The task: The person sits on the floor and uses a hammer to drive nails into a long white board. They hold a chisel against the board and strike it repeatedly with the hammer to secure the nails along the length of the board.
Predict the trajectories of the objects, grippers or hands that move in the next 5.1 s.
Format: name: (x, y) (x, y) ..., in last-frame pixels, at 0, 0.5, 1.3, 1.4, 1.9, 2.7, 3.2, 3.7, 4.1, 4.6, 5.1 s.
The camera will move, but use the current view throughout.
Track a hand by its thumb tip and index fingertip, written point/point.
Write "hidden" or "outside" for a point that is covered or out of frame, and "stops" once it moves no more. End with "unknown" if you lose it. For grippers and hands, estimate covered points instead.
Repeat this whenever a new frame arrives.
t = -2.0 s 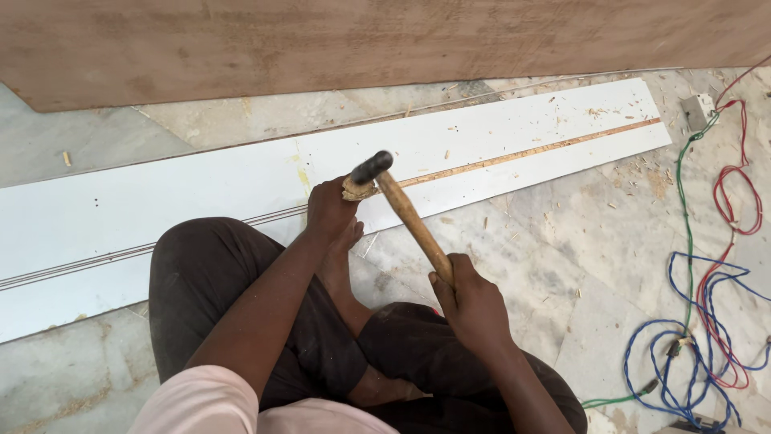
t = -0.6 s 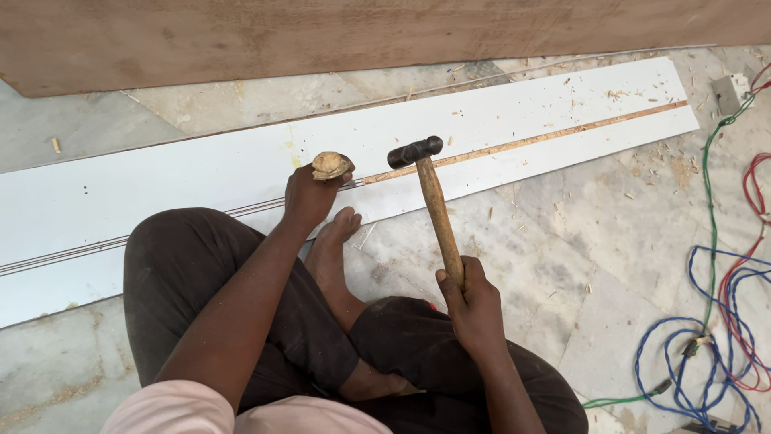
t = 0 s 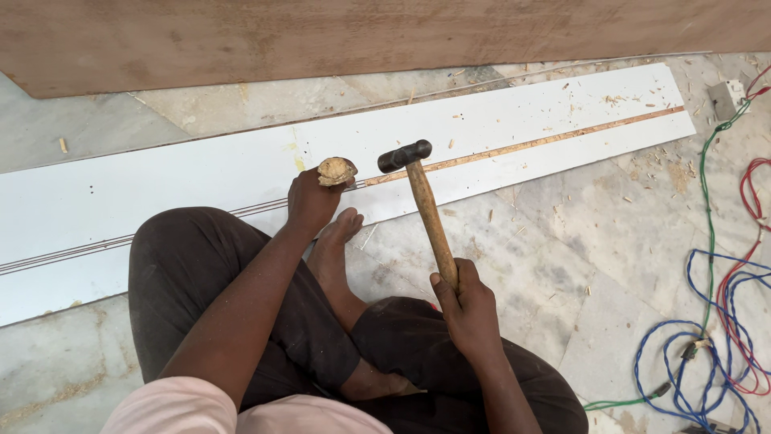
ball-peen hammer with wooden handle: (431, 219) (403, 217) (407, 219) (417, 218) (456, 206) (480, 269) (478, 273) (478, 258) (474, 264) stops
chisel with worn wooden handle: (340, 176) (349, 179) (358, 178) (353, 185) (322, 163) (358, 181) (425, 127) (346, 158) (324, 165) (321, 176) (324, 179)
left hand: (353, 180)/(341, 182) (356, 180)/(346, 182) (350, 183)/(351, 178) (345, 185)/(353, 174) (335, 162)/(339, 159) (357, 186)/(370, 180) (434, 138)/(427, 130) (355, 168)/(362, 150) (336, 171)/(339, 163) (334, 180)/(336, 171) (337, 181)/(337, 170)
right hand: (434, 274)/(444, 274) (424, 274)/(443, 263) (430, 280)/(444, 272) (432, 275)/(448, 268) (453, 267)/(468, 265) (480, 279)/(479, 293) (474, 280)/(479, 293) (477, 274)/(484, 284) stops

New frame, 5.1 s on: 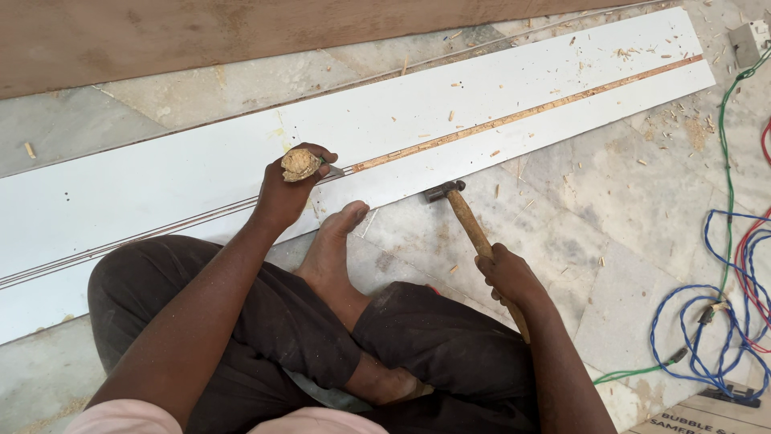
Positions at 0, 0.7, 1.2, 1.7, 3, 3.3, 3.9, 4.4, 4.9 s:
ball-peen hammer with wooden handle: (483, 247) (482, 247) (483, 247) (483, 249) (480, 192) (450, 174) (406, 214) (378, 205) (414, 171)
chisel with worn wooden handle: (314, 166) (314, 166) (326, 175) (325, 156) (337, 152) (330, 156) (334, 159) (320, 162) (299, 150)
left hand: (329, 168)/(328, 155) (329, 167)/(329, 159) (334, 179)/(338, 166) (337, 160)/(334, 156) (339, 159)/(338, 147) (335, 166)/(333, 154) (337, 163)/(332, 159) (330, 164)/(327, 155) (308, 153)/(310, 147)
right hand: (478, 258)/(486, 265) (479, 258)/(486, 267) (477, 259)/(486, 267) (477, 259)/(483, 269) (429, 255)/(448, 239) (456, 249)/(478, 237) (408, 258)/(426, 239) (406, 249)/(421, 237) (429, 239)/(446, 228)

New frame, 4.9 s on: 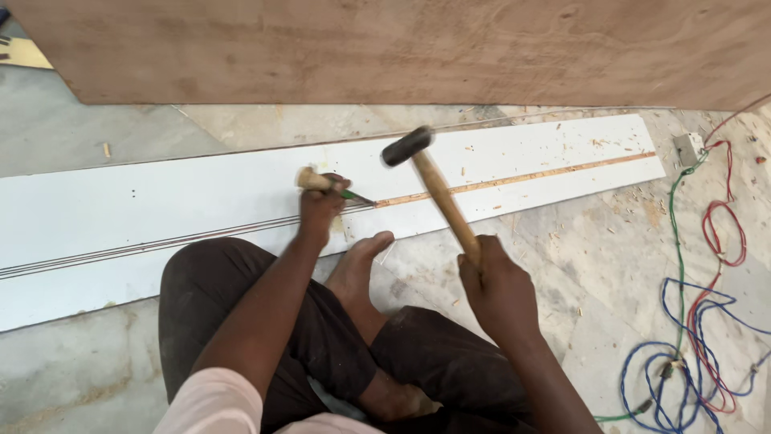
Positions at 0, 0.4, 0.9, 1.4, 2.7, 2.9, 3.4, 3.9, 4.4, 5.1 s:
ball-peen hammer with wooden handle: (449, 207) (471, 251) (494, 259) (530, 237) (521, 243) (527, 240) (517, 243) (453, 251) stops
chisel with worn wooden handle: (336, 189) (369, 192) (410, 165) (438, 187) (433, 198) (427, 193) (406, 166) (355, 190) (351, 196) (351, 196)
left hand: (344, 192)/(346, 187) (379, 195)/(379, 187) (432, 173)/(420, 166) (444, 203)/(437, 203) (434, 214)/(426, 213) (429, 213)/(424, 208) (415, 178)/(413, 166) (364, 194)/(364, 186) (361, 202)/(361, 193) (361, 201)/(361, 193)
right hand: (460, 262)/(473, 254) (467, 287)/(472, 288) (483, 277)/(478, 281) (516, 246)/(510, 255) (501, 263)/(500, 268) (514, 259)/(512, 264) (502, 255)/(499, 260) (448, 266)/(455, 270) stops

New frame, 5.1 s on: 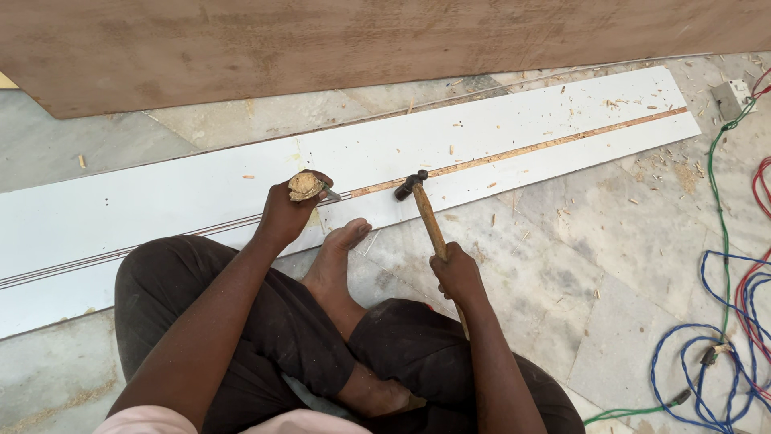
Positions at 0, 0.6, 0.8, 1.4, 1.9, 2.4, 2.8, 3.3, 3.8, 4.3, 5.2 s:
ball-peen hammer with wooden handle: (437, 241) (439, 241) (438, 241) (437, 242) (428, 216) (381, 218) (508, 146) (411, 201) (361, 228) (393, 229) (382, 214)
left hand: (327, 193)/(328, 184) (321, 182)/(323, 175) (326, 186)/(327, 180) (326, 182)/(325, 175) (330, 186)/(323, 180) (331, 187)/(325, 183) (331, 187)/(323, 185) (328, 188)/(320, 189) (327, 194)/(322, 190) (313, 182)/(317, 176) (320, 190)/(324, 184)
right hand: (433, 258)/(441, 261) (434, 259)/(441, 261) (433, 259)/(442, 261) (432, 261)/(441, 262) (423, 251)/(433, 250) (403, 261)/(418, 247) (433, 261)/(451, 255) (407, 256)/(425, 238) (389, 266)/(407, 258) (409, 276)/(425, 266) (389, 263)/(405, 255)

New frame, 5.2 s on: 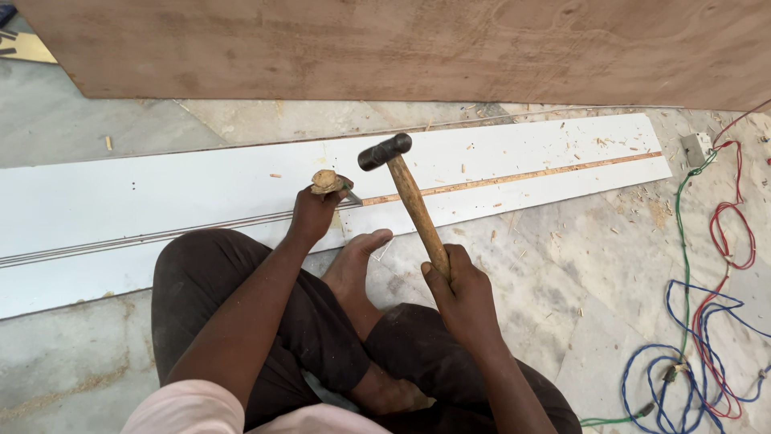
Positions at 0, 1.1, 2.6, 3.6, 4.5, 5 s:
ball-peen hammer with wooden handle: (420, 219) (388, 216) (427, 272) (432, 262) (509, 182) (443, 208)
left hand: (345, 193)/(348, 188) (350, 209)/(353, 196) (341, 187)/(346, 185) (341, 190)/(342, 185) stops
right hand: (426, 265)/(437, 259) (407, 236)/(422, 222) (417, 276)/(417, 282) (421, 273)/(424, 281) (460, 239)/(471, 231) (434, 251)/(452, 237)

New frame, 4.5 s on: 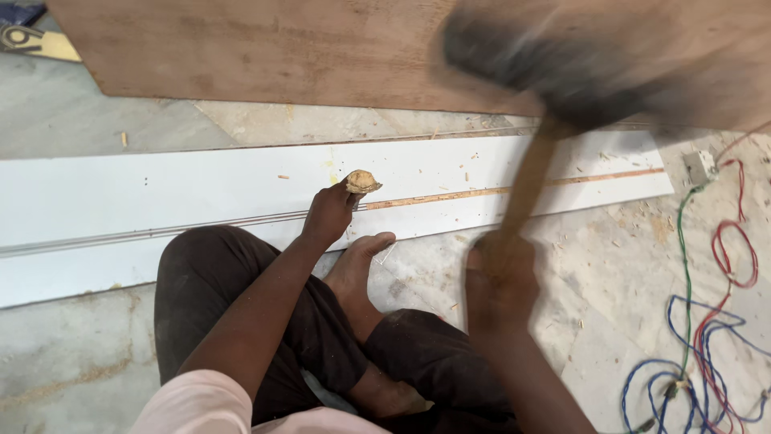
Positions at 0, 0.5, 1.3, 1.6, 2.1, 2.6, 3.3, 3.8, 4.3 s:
ball-peen hammer with wooden handle: (524, 193) (455, 215) (401, 224) (410, 194) (495, 249) (505, 254) (487, 256) (507, 252) (513, 251)
chisel with worn wooden handle: (359, 188) (355, 188) (336, 189) (337, 187) (356, 163) (430, 179) (426, 185) stops
left hand: (357, 195)/(352, 191) (356, 194)/(350, 194) (347, 196)/(347, 192) (347, 193)/(347, 187) (366, 168)/(371, 165) (434, 186)/(427, 181) (425, 194)/(421, 189) stops
right hand: (473, 246)/(484, 239) (445, 257)/(463, 245) (416, 251)/(432, 236) (430, 235)/(450, 226) (482, 273)/(479, 280) (491, 270)/(485, 276) (474, 268)/(469, 279) (492, 267)/(487, 277) (500, 265)/(493, 274)

